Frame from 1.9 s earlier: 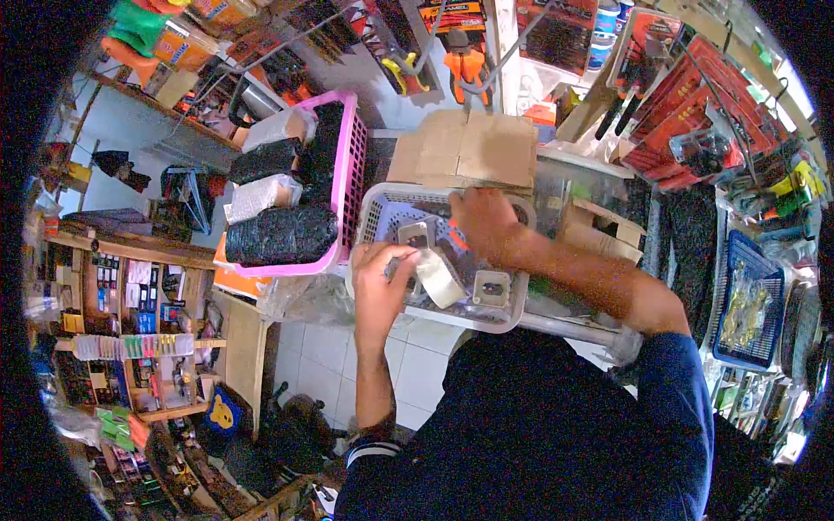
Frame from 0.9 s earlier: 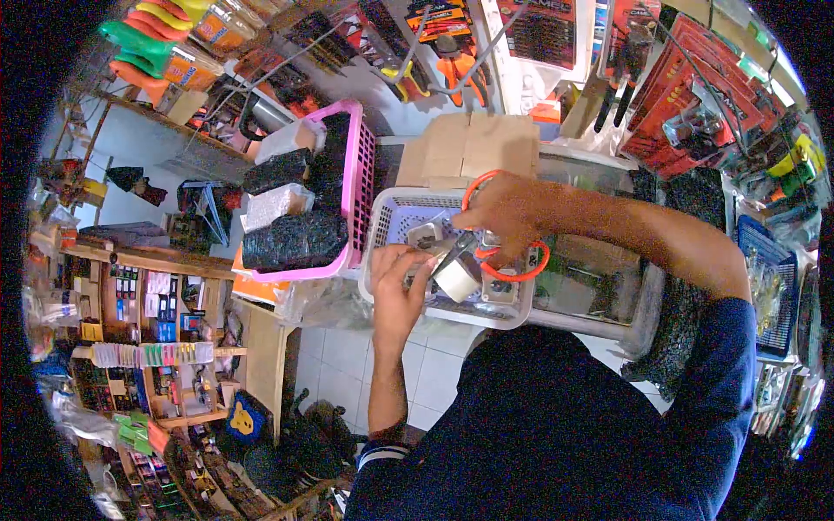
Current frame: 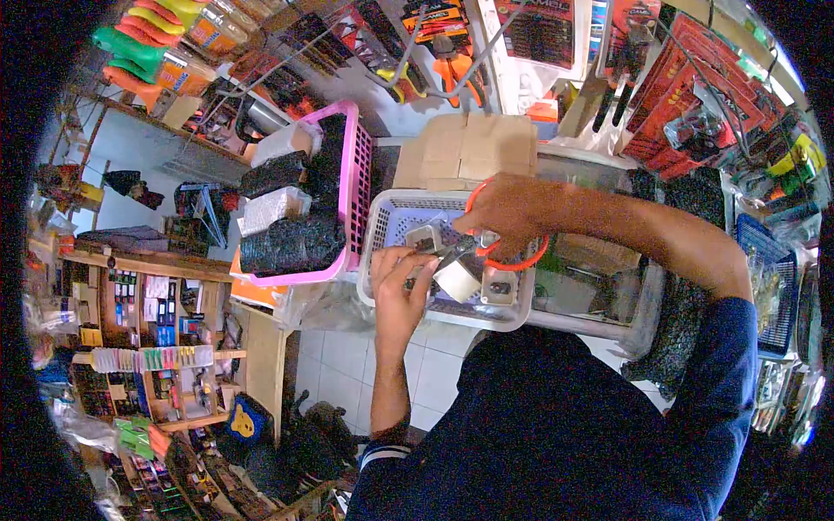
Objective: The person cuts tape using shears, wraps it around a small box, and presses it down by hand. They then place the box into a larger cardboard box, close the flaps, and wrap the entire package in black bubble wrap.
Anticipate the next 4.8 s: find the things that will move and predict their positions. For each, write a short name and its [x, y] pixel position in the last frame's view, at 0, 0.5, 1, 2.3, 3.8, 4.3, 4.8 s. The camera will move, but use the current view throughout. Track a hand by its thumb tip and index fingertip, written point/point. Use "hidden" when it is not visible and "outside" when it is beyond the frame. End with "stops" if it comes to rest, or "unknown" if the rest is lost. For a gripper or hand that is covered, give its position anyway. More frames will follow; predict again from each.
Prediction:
orange-handled scissors: [485, 241] [478, 239] [472, 220] stops
brown cardboard box: [599, 253] [599, 253] [599, 253] [599, 253] [613, 227] stops
left hand: [433, 266]/[430, 259] [420, 261]/[415, 256] [340, 270]/[361, 244] [570, 348]/[585, 336] [629, 263]/[638, 221] [634, 266]/[642, 218] [633, 267]/[649, 227]
right hand: [496, 263]/[476, 230] [499, 254]/[479, 224] [478, 240]/[448, 211] [603, 346]/[602, 300] [691, 268]/[679, 245] [682, 266]/[667, 242] [677, 264]/[663, 242]

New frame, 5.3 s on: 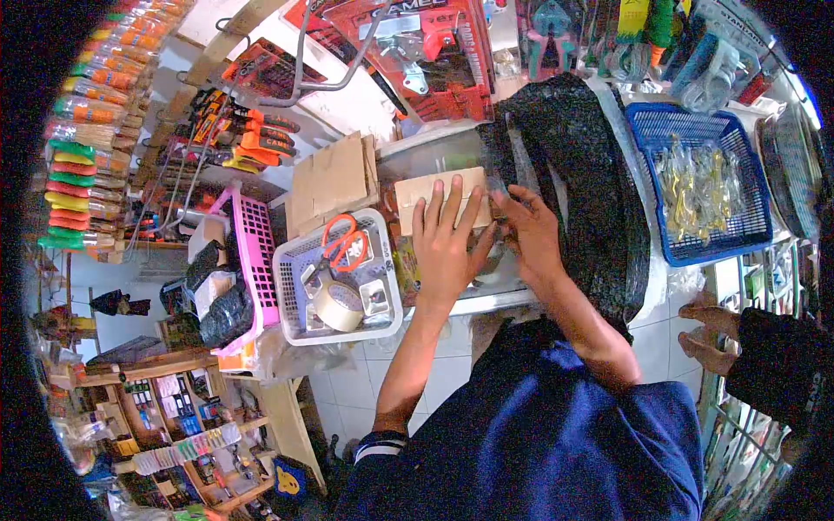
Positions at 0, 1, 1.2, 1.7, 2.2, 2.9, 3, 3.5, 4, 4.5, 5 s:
brown cardboard box: [442, 202] [453, 216] [451, 217] [448, 220] [443, 206] [446, 205] stops
left hand: [488, 228]/[478, 189] [470, 233]/[468, 190] [469, 235]/[466, 191] [463, 232]/[466, 193] [500, 215]/[460, 178] [500, 216]/[460, 186] [500, 216]/[459, 184] [498, 219]/[462, 182] [489, 226]/[479, 190] [489, 225]/[476, 202] [490, 223]/[476, 211]
right hand: [499, 196]/[503, 192] [489, 198]/[504, 185] [490, 200]/[504, 189] [485, 184]/[492, 164] [496, 170]/[497, 133] [486, 177]/[475, 136] [479, 180]/[465, 140] [476, 187]/[460, 146] [485, 187]/[457, 129] [480, 189]/[465, 159] [480, 194]/[467, 175]

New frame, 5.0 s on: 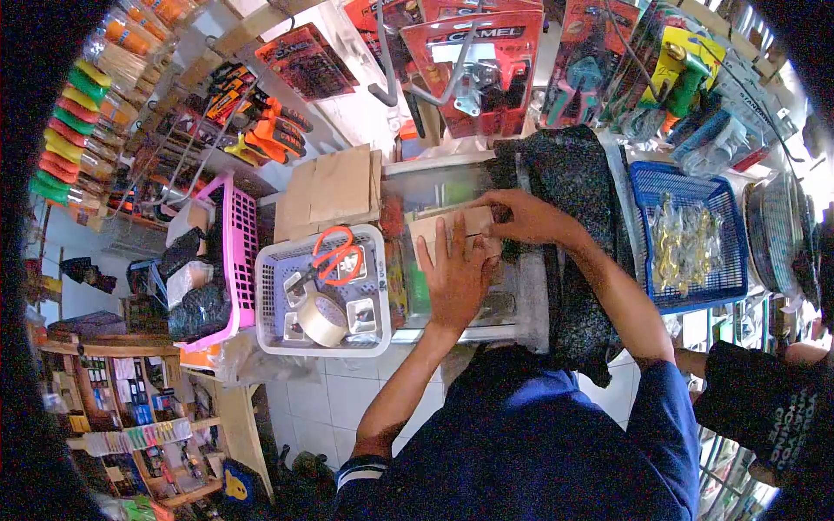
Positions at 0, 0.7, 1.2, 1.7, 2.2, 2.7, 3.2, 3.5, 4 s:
brown cardboard box: [455, 237] [454, 234] [458, 228] [482, 269] [451, 254] stops
small white box: [294, 326] [294, 326] [294, 326] [294, 326] [294, 326] [298, 323] [238, 360] [415, 371] [470, 325]
left hand: [491, 258]/[479, 245] [494, 268]/[483, 236] [473, 249]/[447, 215] [418, 285]/[443, 261] [404, 364]/[424, 321] [313, 334]/[287, 313] [246, 370]/[218, 347] [418, 386]/[402, 328] [473, 341]/[442, 285]
right hand: [486, 229]/[475, 207] [486, 213]/[480, 198] [539, 237]/[531, 198] [486, 354]/[529, 236] [482, 301]/[466, 238] [481, 316]/[458, 240] [482, 351]/[468, 285] [431, 406]/[408, 334] [472, 369]/[475, 295]

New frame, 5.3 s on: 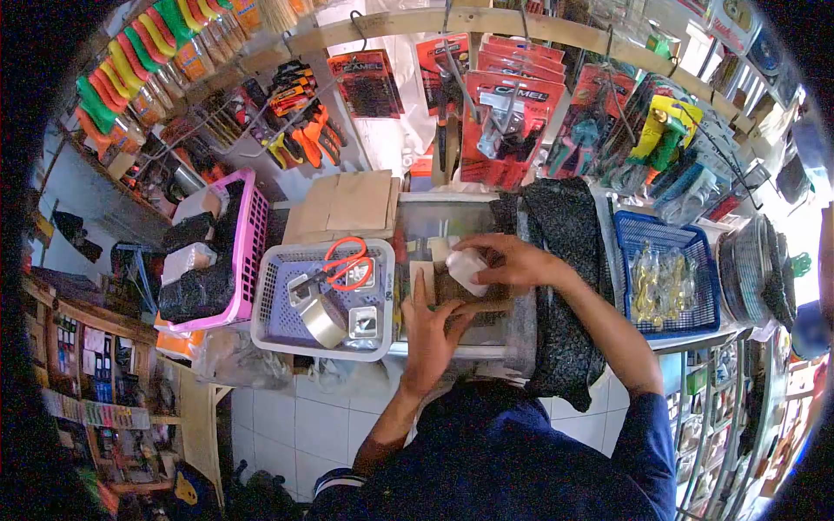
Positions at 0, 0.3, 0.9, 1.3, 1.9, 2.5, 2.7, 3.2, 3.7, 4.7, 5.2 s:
orange-handled scissors: [340, 268] [340, 268] [340, 268] [340, 268] [340, 268] [340, 268] [340, 268] [340, 268] [340, 255] [345, 299] [339, 297]
brown cardboard box: [459, 279] [458, 278] [471, 276] [469, 274] [467, 278] [467, 273] [465, 270] [464, 261] stops
left hand: [467, 315]/[459, 302] [469, 316]/[463, 305] [465, 312]/[429, 283] [454, 300]/[438, 279] [458, 300]/[451, 267] [463, 305]/[456, 273] [375, 304]/[363, 276] [310, 307]/[302, 302] [310, 306]/[305, 301] [307, 313]/[305, 305] [305, 311]/[301, 306]
right hand: [473, 281]/[461, 248] [473, 291]/[461, 272] [486, 320]/[521, 259] [495, 295]/[507, 262] [495, 289]/[498, 267] [493, 298]/[481, 264] [486, 297]/[481, 261] [363, 279]/[346, 258] [338, 280]/[322, 258] [356, 310]/[334, 289] [343, 297]/[343, 284]

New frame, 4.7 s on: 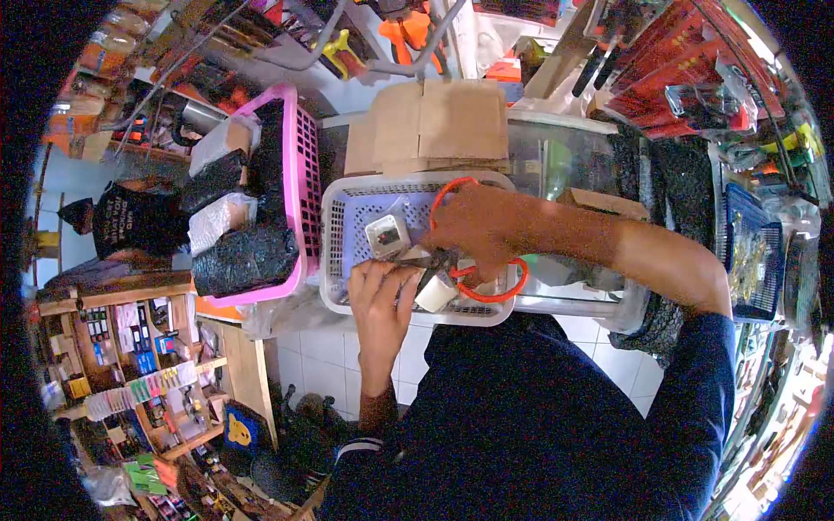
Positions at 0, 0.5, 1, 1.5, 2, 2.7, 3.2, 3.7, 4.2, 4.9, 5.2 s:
orange-handled scissors: [461, 257] [456, 256] [454, 245] [448, 260] [432, 249] [451, 228] [460, 216] stops
roll of clear tape: [434, 289] [433, 287] [430, 284] [424, 288] [413, 277] stops
left hand: [414, 280]/[410, 271] [411, 278]/[405, 272] [397, 274]/[392, 273] [399, 278]/[392, 276] [325, 298]/[341, 268] [347, 315]/[370, 264] [448, 291]/[476, 245] [581, 270]/[568, 227] [623, 256]/[627, 213] stops
right hand: [480, 273]/[445, 243] [466, 258]/[461, 238] [466, 254]/[441, 230] [455, 271]/[439, 245] [440, 253]/[422, 242] [458, 222]/[453, 202] [513, 251]/[506, 222] [593, 275]/[613, 264] [672, 260]/[675, 247] [656, 233]/[672, 215] [653, 233]/[667, 214]

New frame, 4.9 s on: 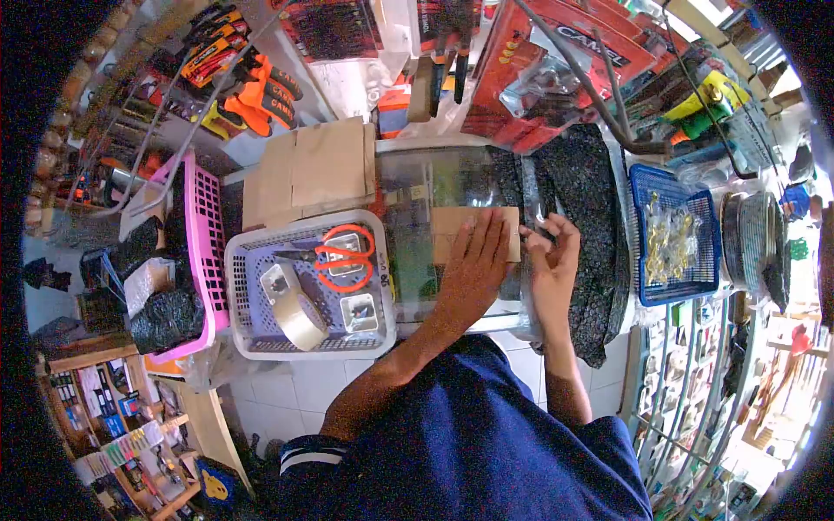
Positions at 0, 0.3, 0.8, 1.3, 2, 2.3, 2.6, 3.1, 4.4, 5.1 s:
brown cardboard box: [474, 234] [475, 235] [474, 235] [475, 235] [476, 234] [476, 236] [475, 235] [473, 240] [470, 224] [613, 259]
left hand: [509, 267]/[501, 222] [511, 269]/[502, 225] [509, 270]/[503, 226] [510, 269]/[511, 227] [502, 266]/[517, 235] [502, 263]/[503, 223] [504, 262]/[508, 224] [500, 281]/[493, 242] [252, 330]/[241, 314] [551, 286]/[544, 275]
right hand: [533, 239]/[553, 215] [531, 239]/[546, 215] [544, 235]/[541, 220] [546, 220]/[539, 219] [561, 245]/[553, 235] [521, 262]/[527, 235] [515, 267]/[517, 244] [518, 268]/[548, 215] [493, 261]/[495, 218] [649, 286]/[623, 269]

